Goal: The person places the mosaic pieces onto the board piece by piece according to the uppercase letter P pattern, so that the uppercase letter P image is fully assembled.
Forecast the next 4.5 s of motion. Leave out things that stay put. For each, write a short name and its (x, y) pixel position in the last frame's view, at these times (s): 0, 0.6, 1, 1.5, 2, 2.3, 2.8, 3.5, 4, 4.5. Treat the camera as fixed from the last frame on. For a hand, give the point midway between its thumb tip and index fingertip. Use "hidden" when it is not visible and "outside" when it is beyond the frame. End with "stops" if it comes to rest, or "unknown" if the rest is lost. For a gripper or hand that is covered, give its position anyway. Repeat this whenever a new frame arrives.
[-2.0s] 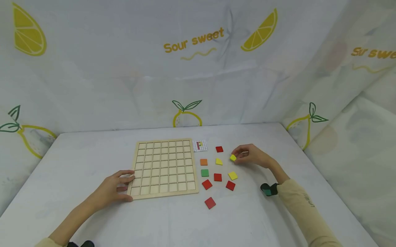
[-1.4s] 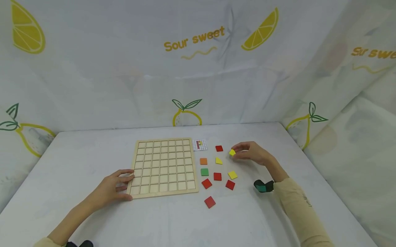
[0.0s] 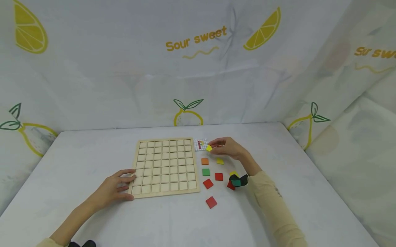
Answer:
yellow mosaic piece with a cut corner: (209, 148) (190, 146) (180, 147) (175, 147) stops
right hand: (213, 149) (195, 147) (185, 147) (179, 148) (179, 147) (178, 147) (178, 147) (206, 142) (223, 150) (214, 157)

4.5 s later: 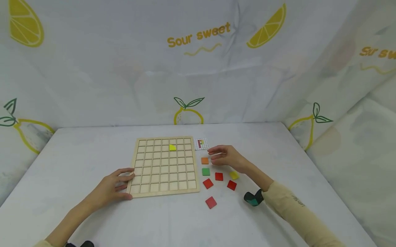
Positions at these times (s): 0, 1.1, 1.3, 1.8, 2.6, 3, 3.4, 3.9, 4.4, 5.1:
orange square mosaic piece: (205, 161) (203, 159) (202, 159) (202, 157) (205, 152) (202, 149) (194, 148) (185, 147) (176, 146) (170, 146)
right hand: (215, 157) (208, 159) (207, 160) (208, 159) (212, 151) (208, 149) (201, 148) (191, 146) (181, 146) (175, 146)

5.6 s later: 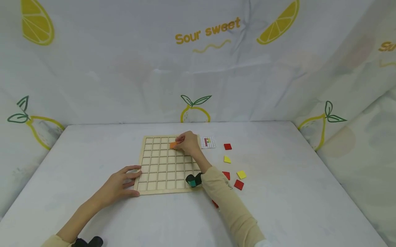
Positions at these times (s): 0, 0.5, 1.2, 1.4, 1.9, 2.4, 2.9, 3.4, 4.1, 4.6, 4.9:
right hand: (179, 145) (178, 145) (186, 140) (191, 139) (213, 142) (235, 144) (247, 155) (249, 165) (249, 170) (247, 176) (240, 179)

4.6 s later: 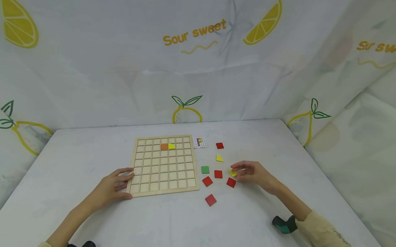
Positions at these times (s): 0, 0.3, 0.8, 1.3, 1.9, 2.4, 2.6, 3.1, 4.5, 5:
red square mosaic piece: (231, 183) (227, 183) (222, 184) (222, 188) (221, 189) (222, 187) (220, 182) (213, 175) (194, 150) (188, 148)
right hand: (238, 173) (232, 177) (225, 179) (220, 183) (226, 190) (227, 189) (225, 185) (218, 177) (200, 150) (194, 148)

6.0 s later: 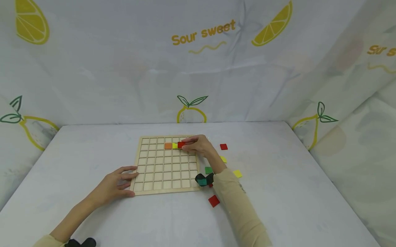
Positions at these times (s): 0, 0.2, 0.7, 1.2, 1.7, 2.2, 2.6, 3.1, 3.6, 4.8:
red square mosaic piece: (181, 145) (178, 143) (170, 141) (166, 143) (164, 145) (161, 146) stops
right hand: (187, 145) (184, 143) (175, 141) (170, 143) (167, 144) (166, 144) (166, 145) (168, 143) (185, 139) (237, 149)

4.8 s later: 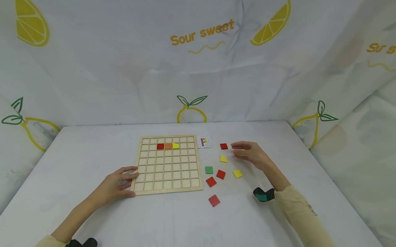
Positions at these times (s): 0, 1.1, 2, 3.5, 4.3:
red square mosaic piece: (224, 146) (224, 146) (227, 142) (215, 146) (197, 148)
right hand: (237, 148) (231, 145) (234, 142) (222, 147) (205, 148)

